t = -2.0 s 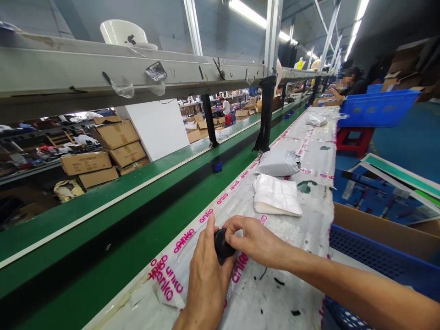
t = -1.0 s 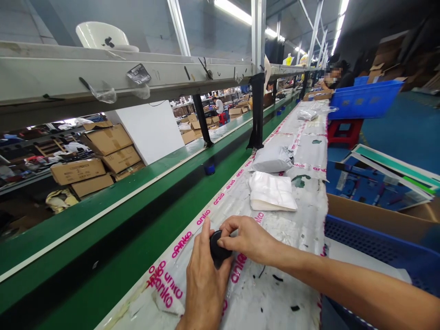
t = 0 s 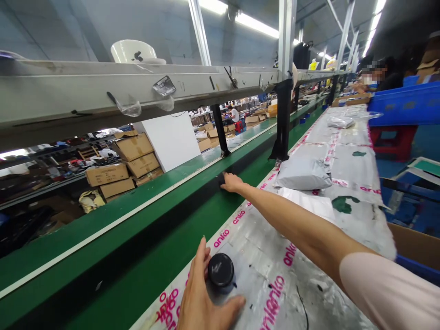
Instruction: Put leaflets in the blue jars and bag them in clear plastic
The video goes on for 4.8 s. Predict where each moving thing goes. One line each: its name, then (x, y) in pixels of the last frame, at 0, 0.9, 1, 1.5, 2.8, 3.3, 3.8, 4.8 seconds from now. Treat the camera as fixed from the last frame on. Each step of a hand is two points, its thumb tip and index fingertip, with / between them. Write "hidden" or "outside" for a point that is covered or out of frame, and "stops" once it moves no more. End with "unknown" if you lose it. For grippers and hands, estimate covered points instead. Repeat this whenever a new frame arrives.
blue jar with black lid: (222, 180) (264, 308) (261, 304) (276, 299) (266, 271) (266, 271) (265, 263) (275, 266)
left hand: (228, 287)/(200, 240) (264, 302)/(222, 241) (267, 300)/(219, 244) (271, 305)/(225, 243) (259, 296)/(258, 300) (250, 280)/(236, 241) (259, 273)/(244, 223) (267, 275)/(257, 226)
right hand: (216, 181)/(219, 173) (274, 280)/(249, 247) (281, 285)/(257, 253) (286, 314)/(248, 267) (267, 294)/(263, 299) (270, 253)/(270, 257) unknown

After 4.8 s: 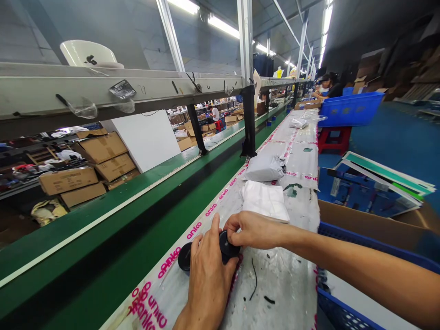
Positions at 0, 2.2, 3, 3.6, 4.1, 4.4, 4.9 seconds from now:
blue jar with black lid: (229, 245) (218, 242) (198, 273) stops
left hand: (228, 256)/(219, 215) (180, 326)/(165, 263) unknown
right hand: (236, 240)/(233, 244) (218, 246)/(215, 229) unknown

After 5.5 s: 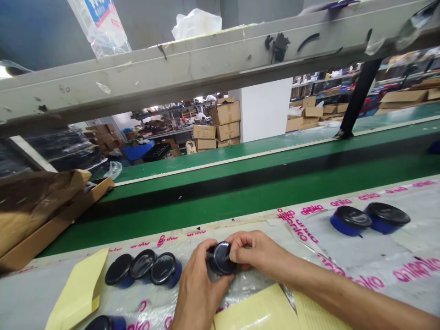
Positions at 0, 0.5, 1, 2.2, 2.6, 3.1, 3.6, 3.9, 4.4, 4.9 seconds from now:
blue jar with black lid: (223, 258) (223, 257) (224, 258) (224, 259) (222, 257) (217, 246) (219, 243) stops
small yellow sticker sheet: (320, 313) (320, 313) (320, 313) (320, 313) (320, 313) (320, 313) (320, 313) (333, 320) (315, 299) (283, 296)
left hand: (226, 270)/(215, 242) (226, 266)/(214, 236) (227, 267)/(216, 237) (225, 267)/(218, 239) (224, 268)/(214, 236) (195, 264)/(192, 232) outside/(254, 292) (279, 329)/(276, 286) (308, 301)/(297, 283) (269, 276)/(266, 303)
right hand: (233, 258)/(237, 261) (233, 257)/(237, 260) (234, 258)/(236, 262) (229, 260)/(234, 254) (226, 252)/(228, 247) (215, 259)/(212, 234) (292, 282)/(278, 269) (332, 303)/(306, 264) (306, 268)/(299, 262) (279, 280)/(264, 260)

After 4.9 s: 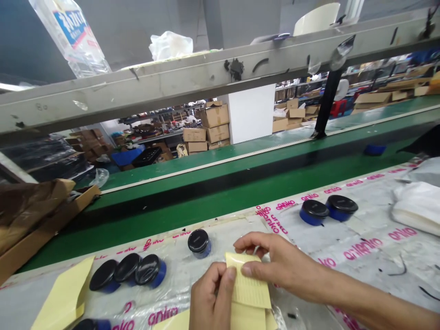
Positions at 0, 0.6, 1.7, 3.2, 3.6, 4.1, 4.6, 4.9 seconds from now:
small yellow sticker sheet: (247, 280) (243, 274) (246, 282) (253, 287) (250, 283) (247, 280) (246, 285) (251, 289)
left hand: (236, 265)/(236, 289) (236, 262)/(235, 280) unknown
right hand: (245, 268)/(235, 253) (242, 262)/(231, 258) (242, 270)/(234, 267) (248, 269)/(242, 265) (244, 262)/(239, 253) (241, 263)/(245, 261) (244, 252)/(242, 254) (249, 268)/(243, 267)

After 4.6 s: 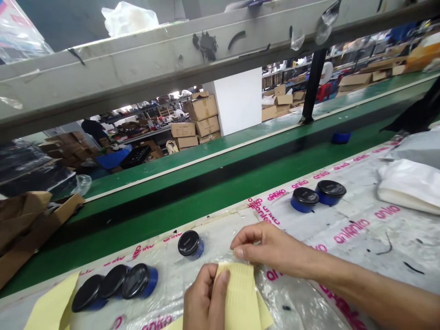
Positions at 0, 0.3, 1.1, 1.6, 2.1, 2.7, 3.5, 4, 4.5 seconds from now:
blue jar with black lid: (140, 281) (140, 281) (140, 281) (140, 281) (140, 281) (142, 280) (185, 263) (189, 263) (173, 277)
small yellow sticker sheet: (238, 291) (242, 296) (241, 297) (237, 300) stops
left hand: (229, 267)/(228, 285) (236, 272)/(234, 291) (234, 273)/(235, 286) (172, 281)/(162, 263) (136, 306)/(123, 272) (152, 284)/(141, 261) (194, 265)/(178, 244) (200, 268)/(179, 247) (191, 272)/(173, 255)
right hand: (235, 255)/(233, 256) (241, 270)/(235, 270) (236, 257)/(238, 260) (235, 240)/(236, 244) (234, 241)/(242, 250) (224, 247)/(232, 255) (199, 252)/(209, 259) (197, 253)/(208, 262) (190, 256)/(201, 266)

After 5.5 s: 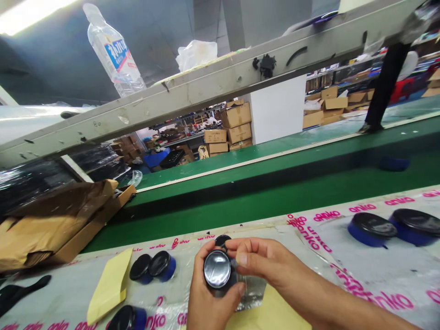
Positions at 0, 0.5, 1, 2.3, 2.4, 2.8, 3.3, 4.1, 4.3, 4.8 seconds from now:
blue jar with black lid: (219, 270) (227, 272) (228, 271) (229, 272) (229, 272) (229, 273) (230, 274) (186, 252) (187, 256) (187, 256)
small yellow sticker sheet: (283, 312) (283, 312) (283, 312) (283, 312) (283, 312) (283, 312) (283, 312) (283, 312) (283, 312) (285, 324)
left hand: (239, 279)/(214, 245) (242, 273)/(221, 249) (241, 271)/(222, 247) (241, 273)/(220, 247) (241, 273)/(220, 247) (240, 274)/(219, 248) (243, 276)/(220, 248) (191, 254)/(184, 237) (189, 266)/(182, 241) (161, 279)/(164, 246)
right hand: (235, 257)/(230, 261) (233, 258)/(242, 273) (231, 261)/(235, 276) (234, 266)/(238, 278) (235, 265)/(238, 277) (236, 268)/(238, 277) (236, 258)/(242, 258) (241, 252)/(244, 265) (245, 251)/(247, 264) (291, 321)/(273, 276)

